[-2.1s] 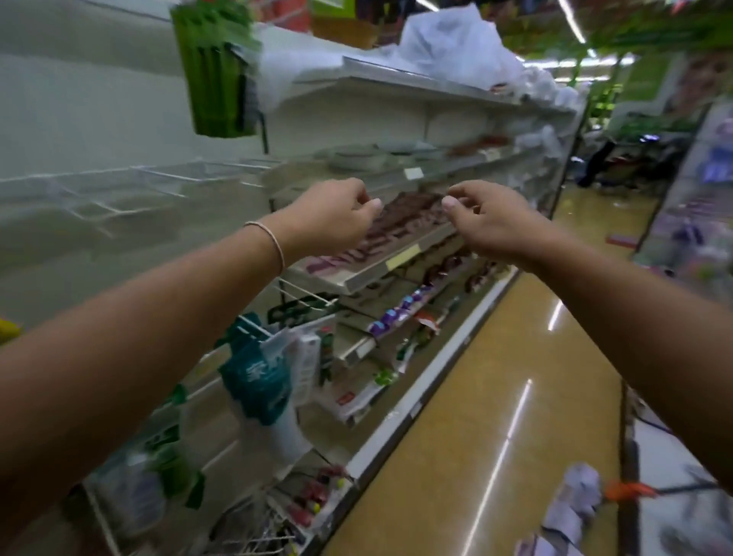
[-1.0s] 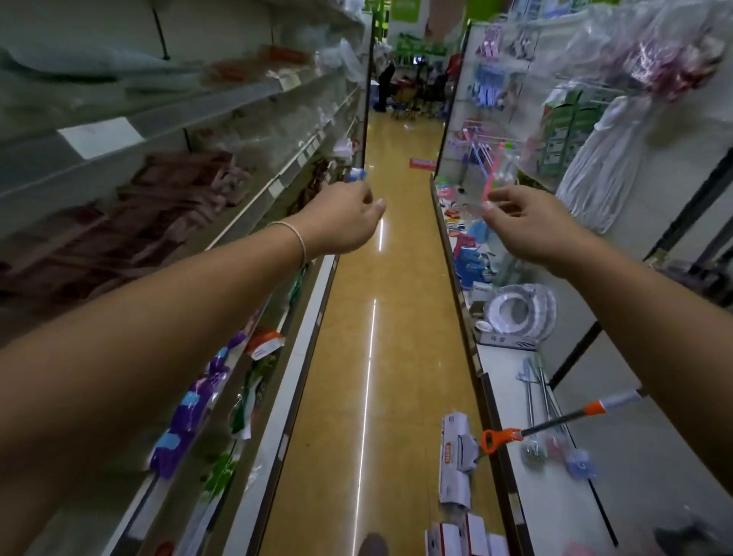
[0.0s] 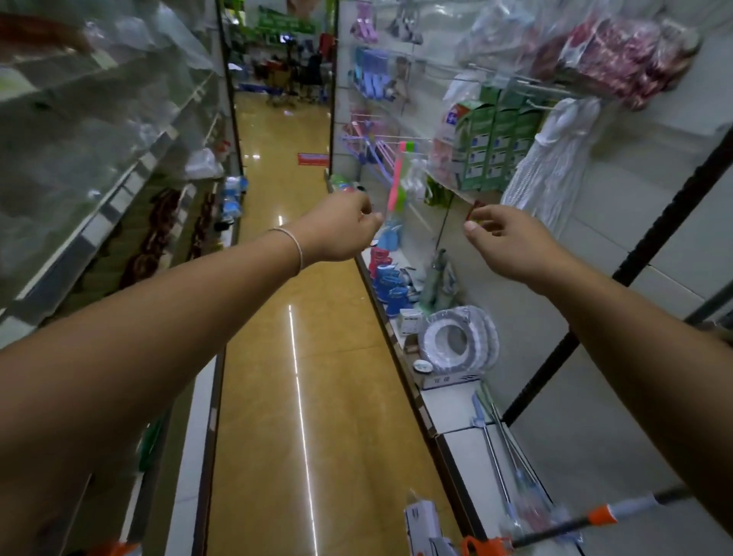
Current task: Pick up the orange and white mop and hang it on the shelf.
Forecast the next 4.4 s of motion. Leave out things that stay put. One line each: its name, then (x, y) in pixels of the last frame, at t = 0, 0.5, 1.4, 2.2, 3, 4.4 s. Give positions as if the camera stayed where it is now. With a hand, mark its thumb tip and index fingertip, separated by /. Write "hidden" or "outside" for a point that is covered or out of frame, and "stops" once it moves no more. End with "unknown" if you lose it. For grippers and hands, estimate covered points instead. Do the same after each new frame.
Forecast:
orange and white mop: (626, 508) (626, 508) (626, 508) (630, 503) (582, 488) outside
left hand: (382, 211)/(367, 219) (455, 210)/(443, 218) (642, 395)/(639, 390) (590, 430)/(591, 428) (595, 463)/(591, 461) outside
right hand: (463, 223)/(470, 213) (531, 230)/(543, 230) (718, 431)/(722, 438) (706, 456)/outside (658, 443)/(663, 451) outside

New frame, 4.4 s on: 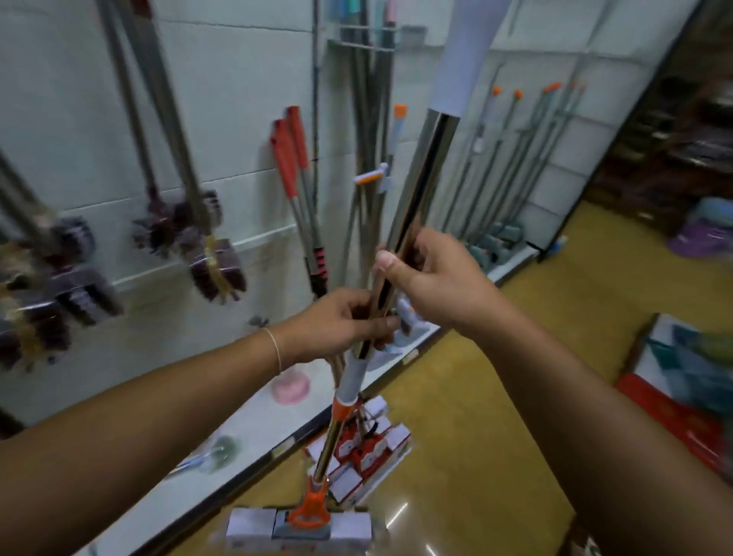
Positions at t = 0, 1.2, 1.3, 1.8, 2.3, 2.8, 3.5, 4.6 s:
orange and white mop: (352, 378) (668, 270) (672, 262) (685, 242) (718, 220) (728, 208) outside outside
left hand: (394, 323)/(390, 327) outside outside outside outside outside outside outside
right hand: (376, 250)/(386, 260) outside outside outside outside outside outside outside

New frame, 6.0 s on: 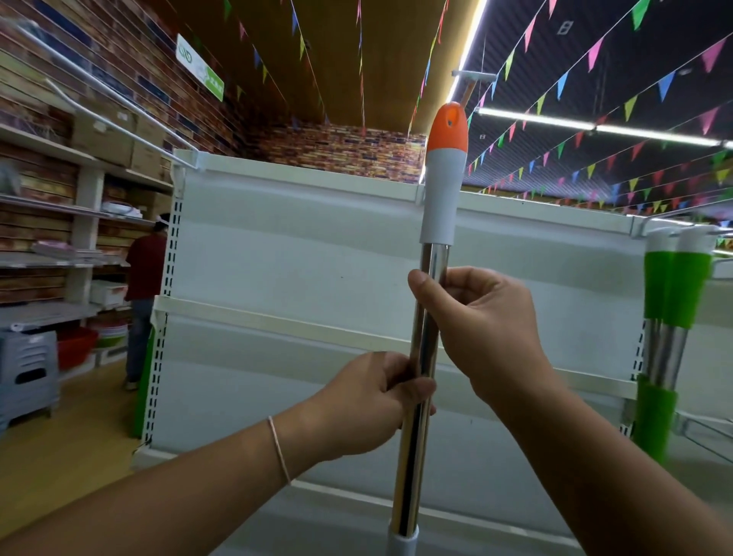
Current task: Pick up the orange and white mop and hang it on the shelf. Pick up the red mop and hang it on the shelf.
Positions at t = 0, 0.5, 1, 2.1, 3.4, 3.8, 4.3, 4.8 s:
orange and white mop: (402, 541) (391, 531) (378, 520) (395, 481) hidden hidden hidden hidden
left hand: (434, 374)/(436, 385) (426, 376)/(428, 390) (409, 369)/(414, 378) (408, 342)/(410, 363) outside unknown
right hand: (413, 274)/(420, 286) (415, 281)/(421, 291) (400, 288)/(408, 303) (398, 289)/(406, 307) unknown

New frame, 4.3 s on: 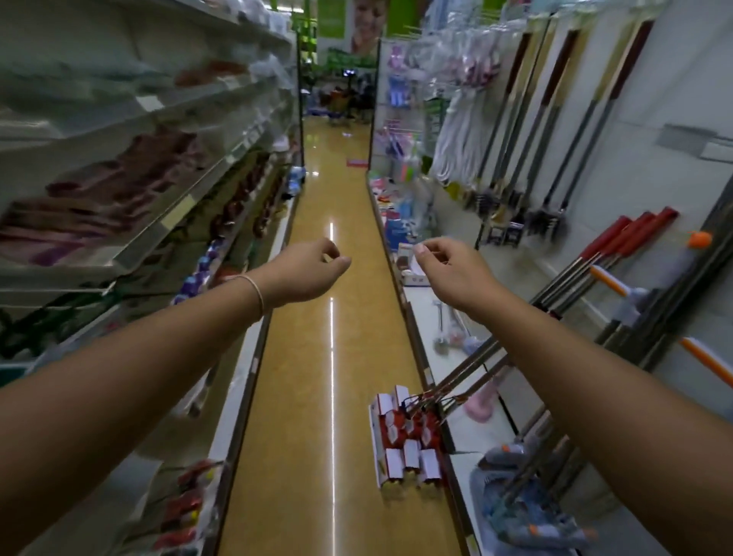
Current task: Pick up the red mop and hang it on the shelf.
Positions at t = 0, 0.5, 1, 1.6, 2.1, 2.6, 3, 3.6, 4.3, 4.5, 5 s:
red mop with black grip: (536, 310) (536, 310) (536, 310) (536, 310) (536, 310) (536, 310) (536, 310) (536, 310) (485, 299) (481, 299) (467, 278)
left hand: (353, 255)/(342, 256) (358, 206)/(356, 213) (355, 181)/(353, 189) (403, 166)/(401, 176) (451, 160)/(446, 169) (491, 202)/(486, 206) (493, 244)/(496, 249) (485, 281)/(489, 286) (480, 292)/(486, 297) (494, 275)/(499, 280) (524, 242)/(524, 248)
right hand: (417, 245)/(413, 252) (421, 209)/(420, 216) (393, 186)/(392, 191) (427, 172)/(428, 177) (475, 174)/(474, 180) (512, 216)/(512, 226) (523, 258)/(523, 269) (533, 292)/(528, 296) (508, 287)/(507, 292) (501, 285)/(501, 294) (484, 280)/(483, 289)

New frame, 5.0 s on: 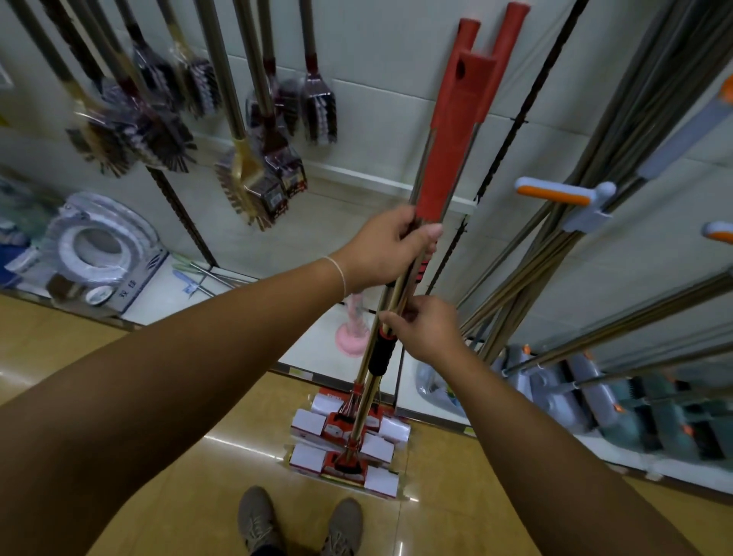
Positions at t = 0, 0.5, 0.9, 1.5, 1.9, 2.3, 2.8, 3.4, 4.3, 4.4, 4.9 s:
red mop with black grip: (381, 352) (387, 366) (382, 379) (359, 404) (472, 549) outside hidden hidden hidden hidden hidden
left hand: (435, 227)/(433, 235) (440, 249)/(438, 254) (442, 270)/(435, 277) (437, 324)/(431, 340) outside unknown
right hand: (382, 313)/(399, 328) (444, 190)/(435, 180) (432, 199)/(435, 195) (437, 250)/(439, 237) unknown

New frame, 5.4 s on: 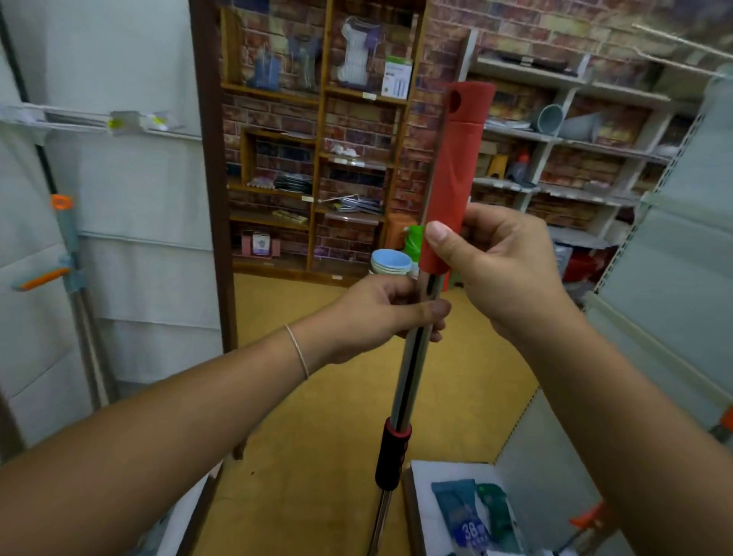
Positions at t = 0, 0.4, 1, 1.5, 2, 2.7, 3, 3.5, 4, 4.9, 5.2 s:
red mop with black grip: (392, 455) (391, 345) (430, 272) (459, 247) (472, 219) (499, 199) (512, 203) (526, 205) (541, 217) (579, 237) (588, 241)
left hand: (441, 305)/(441, 307) (453, 239)/(457, 248) (470, 212)/(472, 217) (507, 195)/(503, 200) (530, 176)/(525, 180) (559, 150)/(565, 155) (579, 139)/(583, 139) (600, 132)/(603, 135) (619, 144)/(620, 146) (660, 161)/(660, 169) (669, 163)/(669, 172)
right hand: (428, 224)/(427, 216) (456, 176)/(452, 173) (472, 170)/(476, 164) (508, 154)/(506, 154) (523, 139)/(523, 143) (559, 112)/(559, 114) (584, 98)/(589, 102) (602, 92)/(596, 96) (622, 105)/(622, 110) (670, 117)/(677, 123) (681, 119)/(692, 125)

